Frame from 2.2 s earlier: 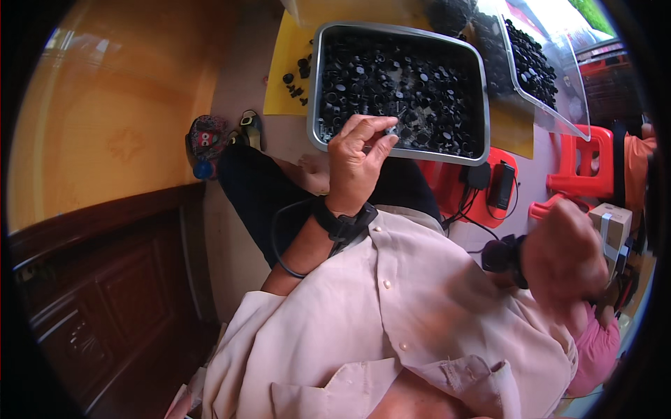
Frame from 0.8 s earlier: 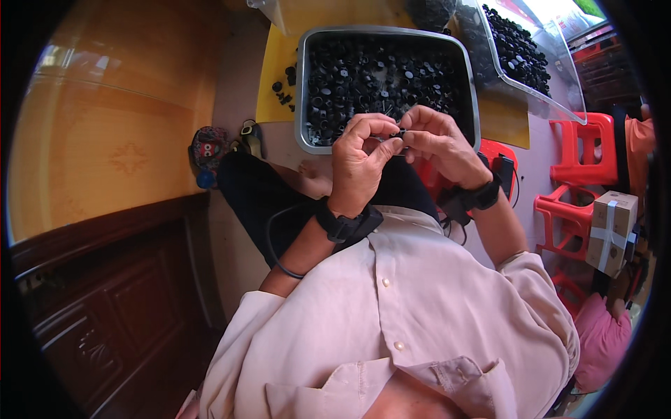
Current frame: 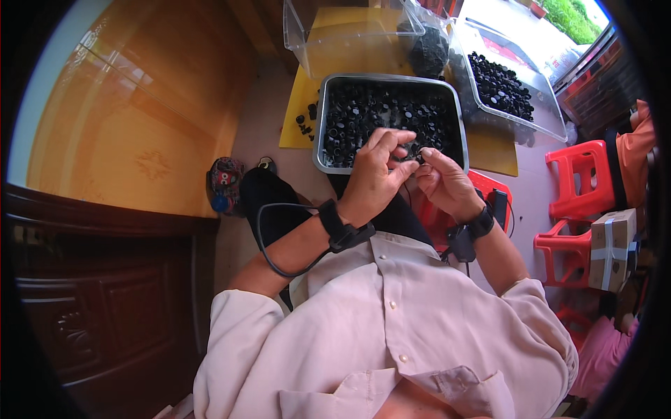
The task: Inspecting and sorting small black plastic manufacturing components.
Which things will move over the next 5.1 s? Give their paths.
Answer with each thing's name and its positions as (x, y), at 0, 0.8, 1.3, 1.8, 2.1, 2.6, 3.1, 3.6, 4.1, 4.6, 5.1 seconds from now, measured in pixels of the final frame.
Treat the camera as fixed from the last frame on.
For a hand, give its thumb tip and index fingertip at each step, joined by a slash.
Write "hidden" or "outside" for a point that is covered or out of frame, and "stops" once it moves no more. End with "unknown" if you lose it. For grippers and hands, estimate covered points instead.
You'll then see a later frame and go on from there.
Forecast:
small black plastic cap: (420, 156) (456, 158) (450, 154) (458, 148) (461, 133) (446, 132) (425, 151) hidden hidden hidden hidden
left hand: (413, 166)/(415, 136) outside/(490, 414) unknown
right hand: (430, 150)/(425, 151) (464, 151)/(463, 155) (458, 145)/(456, 150) (463, 139)/(465, 144) (466, 121)/(463, 126) (450, 120)/(449, 124) (429, 143)/(429, 144) (403, 134)/(409, 131) (410, 122)/(409, 117) (416, 126)/(415, 123) (417, 136)/(416, 136)

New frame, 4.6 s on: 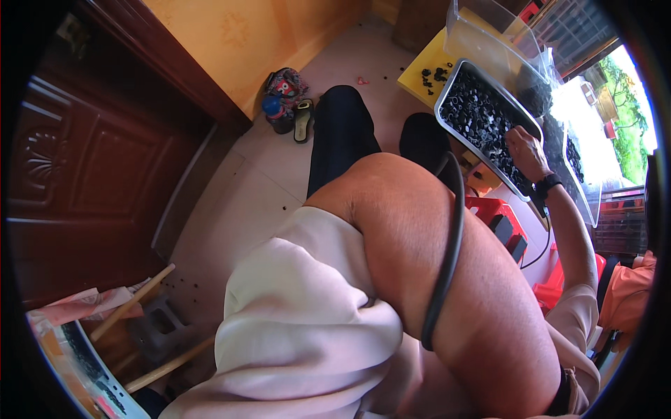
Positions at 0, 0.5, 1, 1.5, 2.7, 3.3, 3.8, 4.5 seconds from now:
right hand: (510, 142)/(510, 139) (507, 149)/(506, 148) (514, 162)/(513, 161) (514, 164)/(513, 163) (473, 280)/(466, 277) (480, 297)/(473, 289) (483, 283)/(470, 269) (471, 276)/(470, 276)

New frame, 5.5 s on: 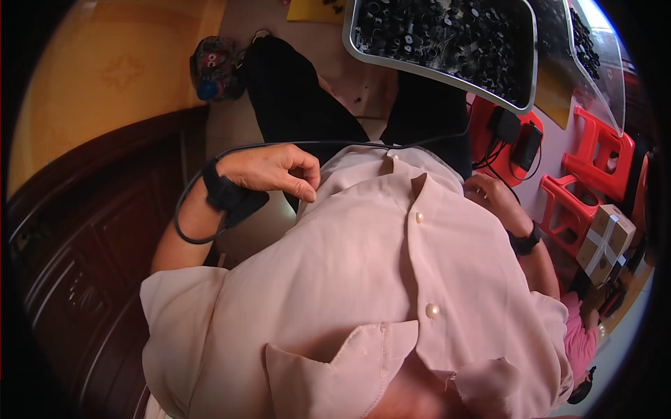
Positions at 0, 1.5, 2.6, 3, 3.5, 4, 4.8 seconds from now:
small black plastic plunger: hidden hidden hidden hidden hidden (444, 65) (422, 58)
left hand: (314, 197)/(308, 193) (309, 147)/(303, 141) (260, 94)/(260, 80) (288, 49)/(288, 35) (410, 77)/(414, 66) (445, 67)/(443, 60) (420, 59)/(422, 49)

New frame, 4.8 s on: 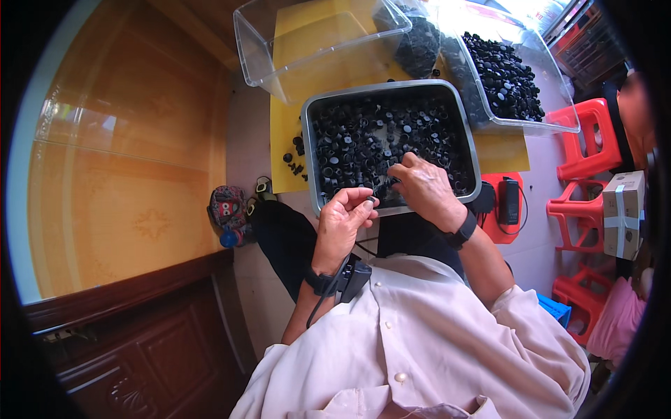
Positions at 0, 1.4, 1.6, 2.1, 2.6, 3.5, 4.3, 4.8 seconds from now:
left hand: (371, 202)/(372, 191) (382, 208)/(382, 195) (382, 208)/(382, 196) (377, 210)/(383, 201) (373, 209)/(380, 203) (371, 206)/(375, 198) (366, 195)/(368, 184) (378, 197)/(381, 188)
right hand: (406, 183)/(400, 179) (399, 203)/(396, 198) (400, 205)/(399, 202) (397, 212)/(397, 207) (389, 212)/(390, 208) (426, 166)/(413, 156) (393, 200)/(387, 186) (391, 200)/(390, 193)

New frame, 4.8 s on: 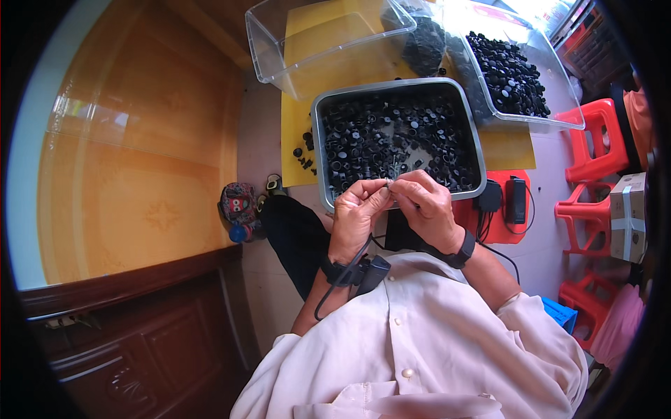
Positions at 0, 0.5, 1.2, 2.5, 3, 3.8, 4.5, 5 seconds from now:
small black plastic plunger: (388, 184) (385, 188) (382, 193) (390, 198) (394, 204) hidden hidden hidden
small black plastic cap: (393, 183) (408, 180) (394, 193) (393, 198) (398, 204) hidden hidden hidden
small black plastic plunger: hidden hidden hidden hidden hidden (368, 183) (372, 191) (387, 170)
left hand: (384, 190)/(387, 181) (380, 190)/(384, 175) (372, 195)/(376, 185) (392, 207)/(386, 191) (394, 210)/(386, 184) (373, 193)/(360, 168) (367, 192)/(365, 180) (385, 175)/(384, 166)
right hand: (397, 193)/(395, 185) (411, 187)/(409, 177) (400, 198)/(400, 191) (402, 198)/(403, 199) (403, 203)/(405, 203) (505, 103)/(507, 94) (410, 154)/(403, 142) (405, 170)/(401, 164)

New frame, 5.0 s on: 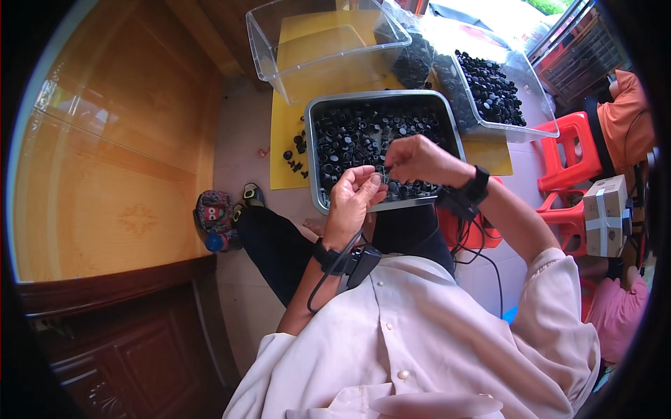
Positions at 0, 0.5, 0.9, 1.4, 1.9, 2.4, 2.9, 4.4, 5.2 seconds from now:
small black plastic plunger: (379, 173) (370, 183) (370, 189) (368, 188) (378, 192) (380, 196) (369, 197) (386, 187) (372, 190)
small black plastic cap: hidden hidden hidden (392, 160) (386, 187) (387, 196) (375, 194) (392, 183) (382, 184)
left hand: (377, 177)/(375, 169) (367, 185)/(364, 178) (366, 191)/(362, 183) (375, 194)/(365, 177) (383, 198)/(372, 176) (381, 201)/(375, 179) (368, 203)/(364, 185) (391, 192)/(388, 175) (369, 194)/(372, 181)
right hand: (395, 173)/(391, 168) (413, 186)/(411, 180) (409, 181)/(406, 177) (397, 169)/(395, 156) (390, 189)/(387, 180) (394, 192)/(393, 187) (384, 197)/(389, 193) (399, 186)/(392, 185) (394, 186)/(385, 176)

